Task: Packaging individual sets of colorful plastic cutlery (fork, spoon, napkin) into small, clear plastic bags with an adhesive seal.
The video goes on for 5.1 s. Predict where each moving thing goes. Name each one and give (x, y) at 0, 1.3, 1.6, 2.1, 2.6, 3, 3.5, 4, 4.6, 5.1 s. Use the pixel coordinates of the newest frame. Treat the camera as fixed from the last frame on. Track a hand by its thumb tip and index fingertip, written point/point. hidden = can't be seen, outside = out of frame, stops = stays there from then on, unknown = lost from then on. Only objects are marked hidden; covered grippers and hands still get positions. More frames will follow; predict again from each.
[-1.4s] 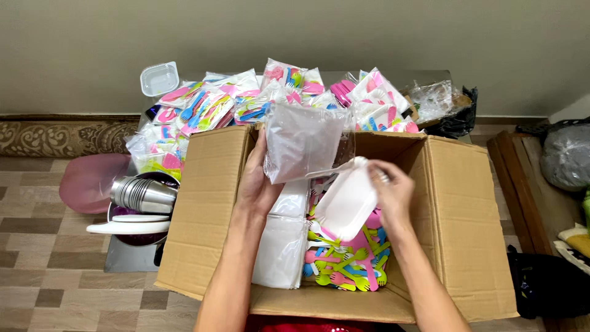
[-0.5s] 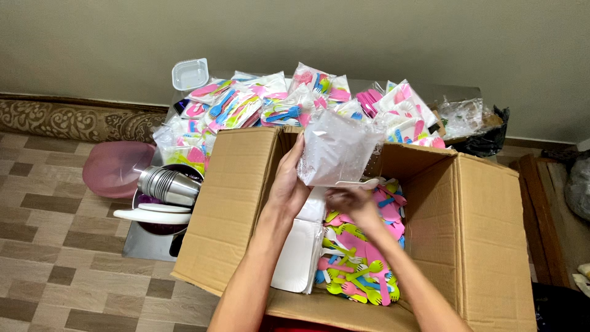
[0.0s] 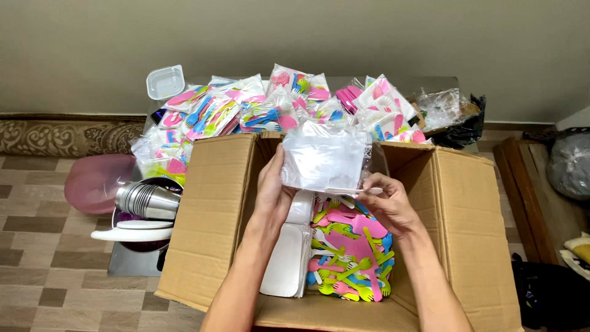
clear plastic bag with white napkin: (325, 162) (348, 186) (350, 191) (345, 197) (341, 188) (346, 174) (344, 179) (339, 184) (341, 196) (346, 198)
left hand: (281, 147)/(294, 145) (325, 165)/(325, 156) (333, 173)/(333, 169) (329, 171)/(328, 172) (318, 167)/(311, 159) (315, 167)/(322, 160) (328, 171)/(328, 168) (329, 170)/(328, 165) stops
right hand: (357, 198)/(366, 190) (365, 176)/(369, 168) (369, 169)/(369, 169) (371, 171)/(374, 170) (371, 170)/(374, 166) (381, 173)/(379, 170) (386, 162)/(380, 163) (375, 166)/(368, 167) (371, 169)/(369, 170) (377, 166)/(377, 165)

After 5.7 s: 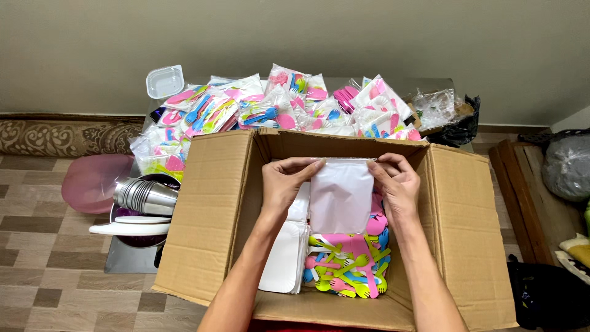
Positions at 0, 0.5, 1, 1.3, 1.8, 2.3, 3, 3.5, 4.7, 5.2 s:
clear plastic bag with white napkin: (341, 196) (330, 193) (325, 187) (308, 205) (286, 255) stops
dotted clear cutlery packet with napkin: (258, 114) (258, 114) (258, 114) (258, 114) (258, 114) (258, 114) (254, 111) (256, 115) (371, 191) (332, 200)
clear packets of pink and green cutlery: hidden hidden hidden hidden hidden hidden hidden (240, 114) (360, 213) (358, 201)
left hand: (324, 164)/(318, 157) (318, 161)/(308, 152) (313, 156)/(313, 155) (301, 149)/(294, 139) (289, 148)/(290, 139) (304, 185)/(303, 183) (305, 205)/(303, 200) (305, 203)/(302, 202) (307, 186)/(298, 191) (317, 192)/(306, 198)
right hand: (372, 162)/(381, 156) (360, 166)/(364, 159) (353, 169)/(354, 157) (322, 203)/(324, 199) (301, 239)/(305, 238) (313, 234)/(319, 231) (266, 115)/(260, 82) (267, 127)/(272, 108) (377, 197)/(389, 194) (357, 213)/(361, 202)

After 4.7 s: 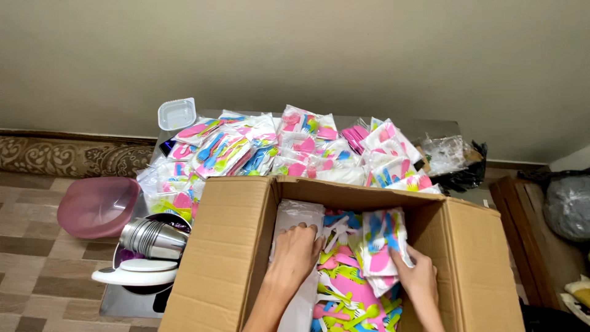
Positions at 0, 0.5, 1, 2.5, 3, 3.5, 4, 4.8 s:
dotted clear cutlery packet with napkin: (383, 240) (345, 249) (345, 247) (368, 253) (383, 249) (378, 252) (373, 256) (332, 234)
clear packets of pink and green cutlery: (378, 272) (377, 258) (375, 254) (374, 298) stops
left hand: (322, 237)/(312, 241) (332, 244)/(321, 250) (340, 246)/(328, 254) (363, 231)/(363, 238) (345, 262)/(331, 223) (330, 248)/(315, 218) (327, 236)/(324, 212) (326, 212)/(343, 218)
right hand: (391, 248)/(402, 243) (370, 263)/(372, 250) (347, 261)/(353, 256) (380, 237)/(363, 231) (394, 227)/(371, 230) (386, 231)/(371, 239) (382, 234)/(367, 242) (340, 260)/(343, 231)

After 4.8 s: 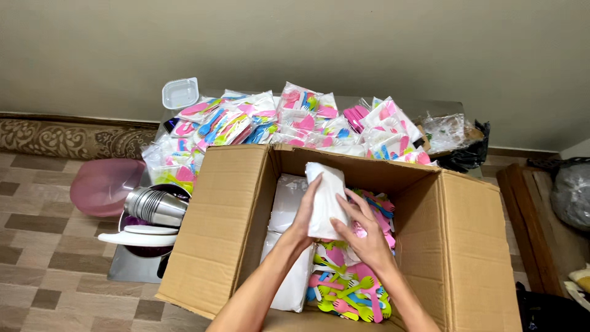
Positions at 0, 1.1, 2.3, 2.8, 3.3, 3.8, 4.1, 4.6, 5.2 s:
dotted clear cutlery packet with napkin: (325, 200) (331, 204) (331, 205) (336, 206) (333, 205) (335, 207) (333, 207) (329, 206) (337, 210)
left hand: (320, 178)/(337, 188) (342, 187)/(332, 181) (340, 182)/(329, 181) (349, 192)/(335, 183) (345, 186)/(328, 182) (349, 190)/(339, 189) (344, 187)/(331, 188) (339, 180)/(324, 186) (348, 189)/(340, 195)
right hand: (332, 224)/(336, 197) (329, 228)/(331, 216) (330, 225)/(330, 212) (332, 225)/(331, 221) (332, 223)/(332, 212) (334, 222)/(333, 215) (335, 219)/(335, 216) (338, 217)/(338, 206) (339, 216)/(337, 217)

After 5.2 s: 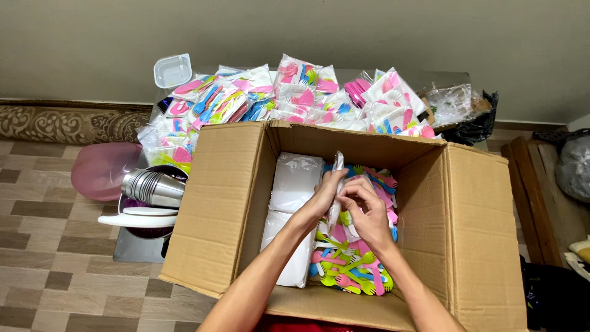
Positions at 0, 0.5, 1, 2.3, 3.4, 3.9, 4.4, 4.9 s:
dotted clear cutlery packet with napkin: (336, 188) (329, 184) (334, 188) (306, 181) (315, 174) (294, 173) (325, 187) (326, 191)
clear packets of pink and green cutlery: (349, 216) (349, 216) (349, 216) (349, 216) (354, 210) (309, 211) (287, 188) (287, 188)
left hand: (348, 166)/(340, 173) (338, 157)/(333, 164) (341, 163)/(335, 170) (281, 160)/(282, 172) (305, 137)/(342, 160) (280, 132)/(322, 143) (317, 152)/(320, 169) (314, 160)/(303, 182)
right hand: (339, 193)/(336, 194) (341, 192)/(342, 182) (342, 192)/(341, 193) (343, 200)/(340, 201) (359, 218)/(369, 214) (320, 204)/(318, 200) (345, 204)/(346, 200) (344, 215)/(347, 205)

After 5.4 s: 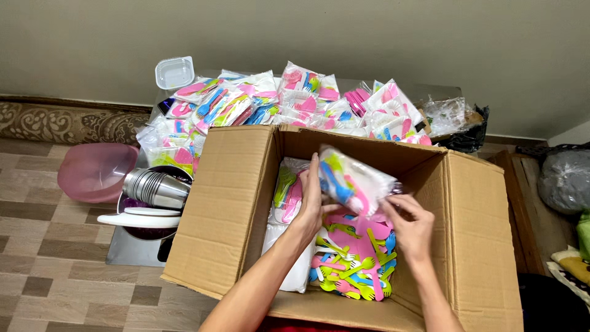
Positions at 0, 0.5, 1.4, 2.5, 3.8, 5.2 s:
dotted clear cutlery packet with napkin: (356, 183) (368, 180) (341, 175) (374, 221) (357, 161) (352, 159)
white rectangular paper plate: hidden (377, 179) (414, 212) (431, 221) (311, 255) (287, 251)
left hand: (317, 151)/(318, 168) (326, 152)/(334, 160) (299, 154)/(309, 173) (357, 183)/(353, 187) (306, 133)/(314, 135) (305, 134)/(312, 136)
right hand: (381, 205)/(384, 200) (398, 205)/(408, 194) (451, 233)/(459, 218) (450, 252)/(463, 242) (309, 223)/(301, 206) (298, 245)/(304, 256)

